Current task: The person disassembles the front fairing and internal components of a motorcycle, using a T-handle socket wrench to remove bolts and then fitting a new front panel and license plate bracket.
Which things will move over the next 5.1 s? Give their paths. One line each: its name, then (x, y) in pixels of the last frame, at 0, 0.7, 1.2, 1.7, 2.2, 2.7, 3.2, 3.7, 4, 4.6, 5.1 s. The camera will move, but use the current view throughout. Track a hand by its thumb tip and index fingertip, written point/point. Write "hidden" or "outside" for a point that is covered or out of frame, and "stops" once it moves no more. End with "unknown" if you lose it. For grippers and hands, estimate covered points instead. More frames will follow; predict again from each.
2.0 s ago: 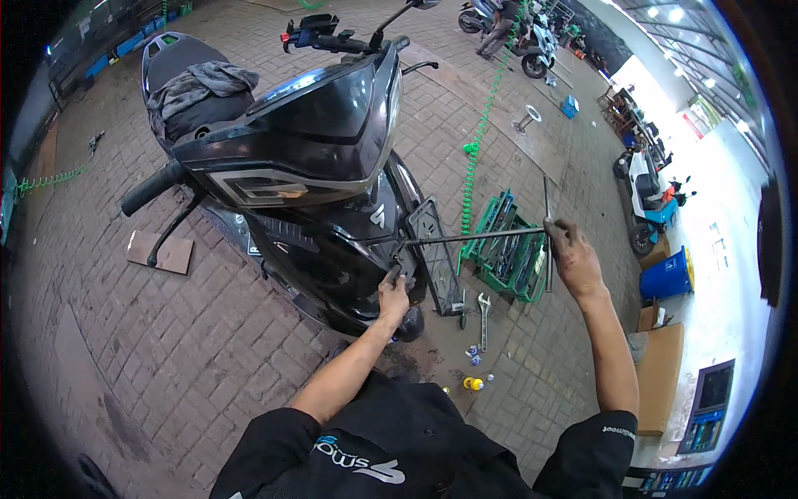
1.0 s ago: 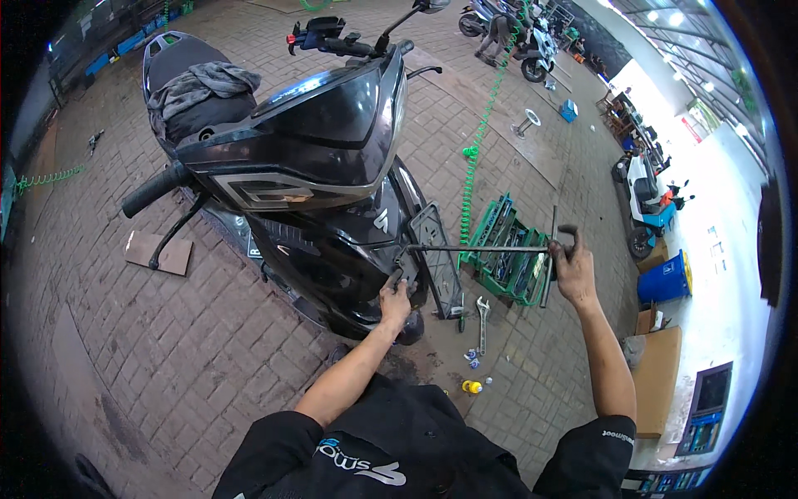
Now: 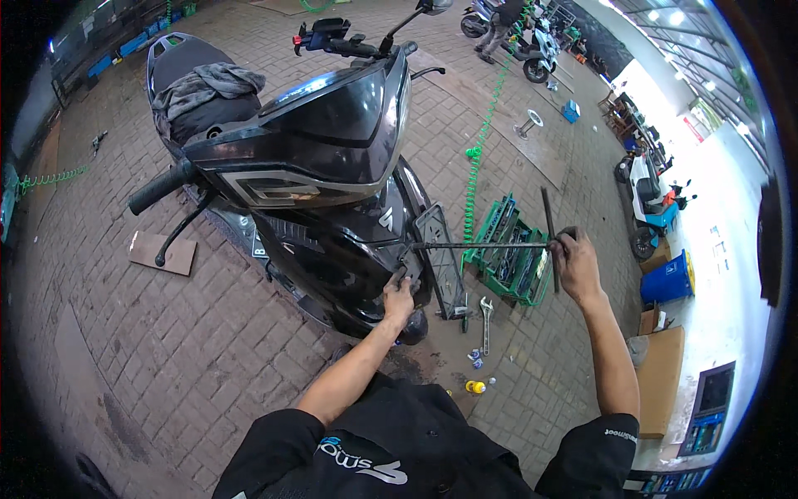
T-handle socket wrench: (499, 245) (505, 271) (490, 274) (473, 286) (486, 262) (484, 276) (492, 270) (494, 283) (486, 292) (486, 265) (487, 260)
left hand: (407, 277)/(407, 269) (406, 277)/(404, 264) (408, 278)/(403, 265) (399, 279)/(397, 275) (404, 283)/(408, 285) (409, 295)/(407, 294) (407, 290)/(404, 287) (404, 291)/(401, 289) (396, 290)/(396, 290) (397, 290)/(400, 296) (401, 293)/(402, 297)
right hand: (556, 245)/(557, 236) (537, 282)/(543, 278) (522, 285)/(528, 280) (508, 307)/(505, 301) (523, 279)/(516, 265) (529, 293)/(525, 280) (526, 287)/(526, 272) (521, 304)/(522, 289) (517, 317)/(518, 303) (524, 285)/(514, 271) (523, 261)/(527, 263)

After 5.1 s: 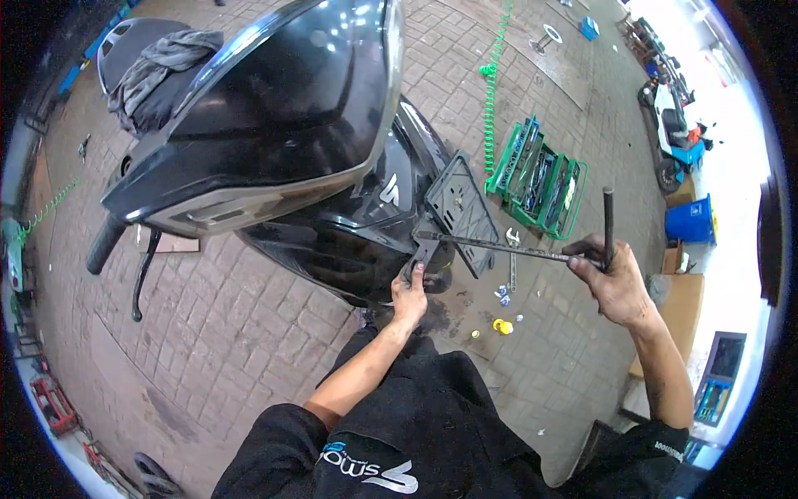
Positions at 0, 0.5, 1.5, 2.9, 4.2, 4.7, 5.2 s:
T-handle socket wrench: (526, 252) (531, 249) (520, 267) (532, 266) (537, 258) stops
left hand: (419, 264)/(421, 265) (425, 259)/(425, 259) (423, 257)/(419, 258) (509, 275)/(523, 259) (514, 265)/(519, 248) (519, 264)/(525, 244) (525, 270)/(531, 250)
right hand: (572, 261)/(575, 259) (620, 277)/(623, 247) (609, 298)/(605, 282) (564, 285)/(569, 275) (570, 282)/(578, 266) (571, 282)/(576, 276) (578, 293)/(575, 274)

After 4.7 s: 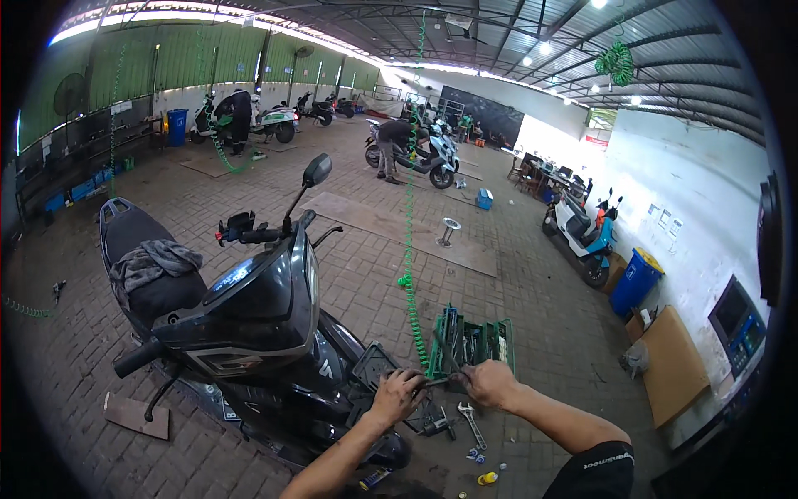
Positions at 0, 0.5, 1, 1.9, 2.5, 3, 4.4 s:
T-handle socket wrench: (434, 382) (437, 384) (434, 383) (433, 379) (430, 374) (433, 381) (415, 392)
left hand: (426, 393)/(425, 380) (431, 395)/(430, 382) (430, 394)/(430, 380) (430, 389)/(429, 373) (441, 357)/(449, 373) (437, 385)/(436, 387) (452, 385)/(445, 386)
right hand: (464, 385)/(470, 382) (474, 389)/(470, 381) (456, 385)/(465, 376) (470, 378)/(447, 368) (452, 373)/(445, 340) (460, 395)/(465, 382) (457, 393)/(463, 380)

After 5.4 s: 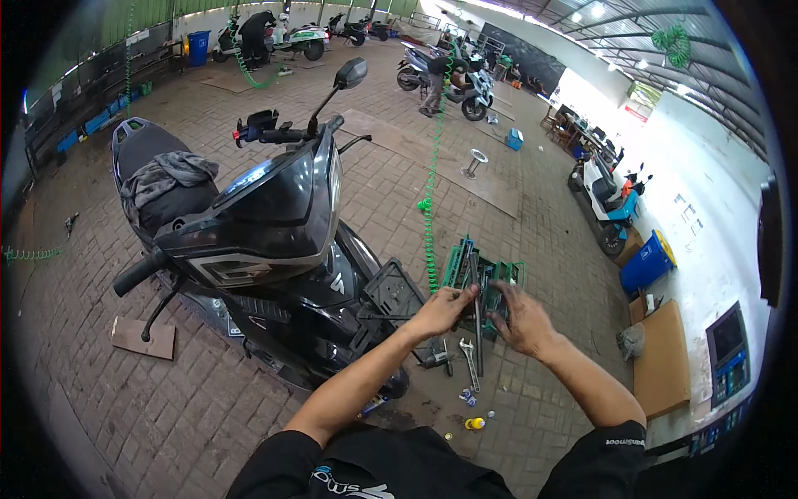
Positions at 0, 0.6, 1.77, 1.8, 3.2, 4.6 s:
black license plate holder: (398, 296) (398, 296) (398, 296) (398, 296) (398, 296) (409, 308)
left hand: (478, 289)/(465, 305) (474, 309)/(465, 308) (478, 266)/(466, 297) (480, 265)/(468, 296) (449, 327)/(439, 300) (427, 339)/(395, 333)
right hand: (493, 310)/(494, 290) (478, 333)/(480, 321) (485, 307)/(490, 311) (487, 306)/(490, 308) (481, 305)/(477, 291) (488, 318)/(494, 305)

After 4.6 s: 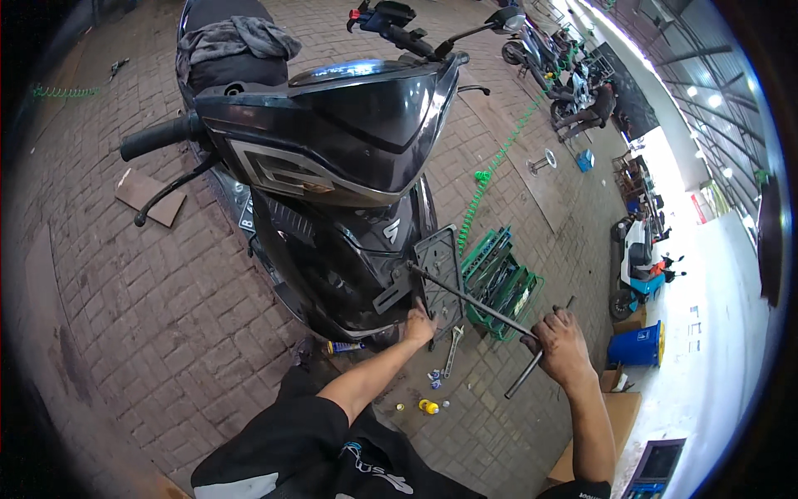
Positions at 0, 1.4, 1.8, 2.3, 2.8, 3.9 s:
T-handle socket wrench: (489, 311) (488, 293) (491, 289) (493, 285) (499, 289) (491, 279)
left hand: (441, 318)/(413, 296) (502, 309)/(513, 296) (508, 306)/(519, 293) (519, 307)/(527, 289) (524, 312)/(532, 297) (537, 310)/(542, 278)
right hand: (527, 342)/(539, 333) (536, 292)/(530, 312) (547, 324)/(546, 299) (544, 311)/(553, 300) (550, 300)/(552, 297) (556, 284)/(553, 275)

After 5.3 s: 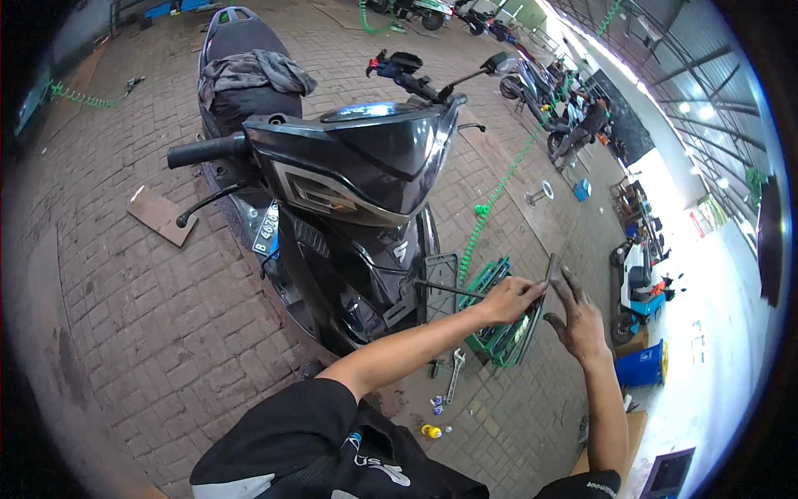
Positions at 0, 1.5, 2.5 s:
left hand: (545, 294)/(528, 298) (530, 326)/(536, 289) (542, 295)/(529, 292)
right hand: (550, 312)/(558, 285) (550, 307)/(544, 277) (526, 327)/(533, 320)

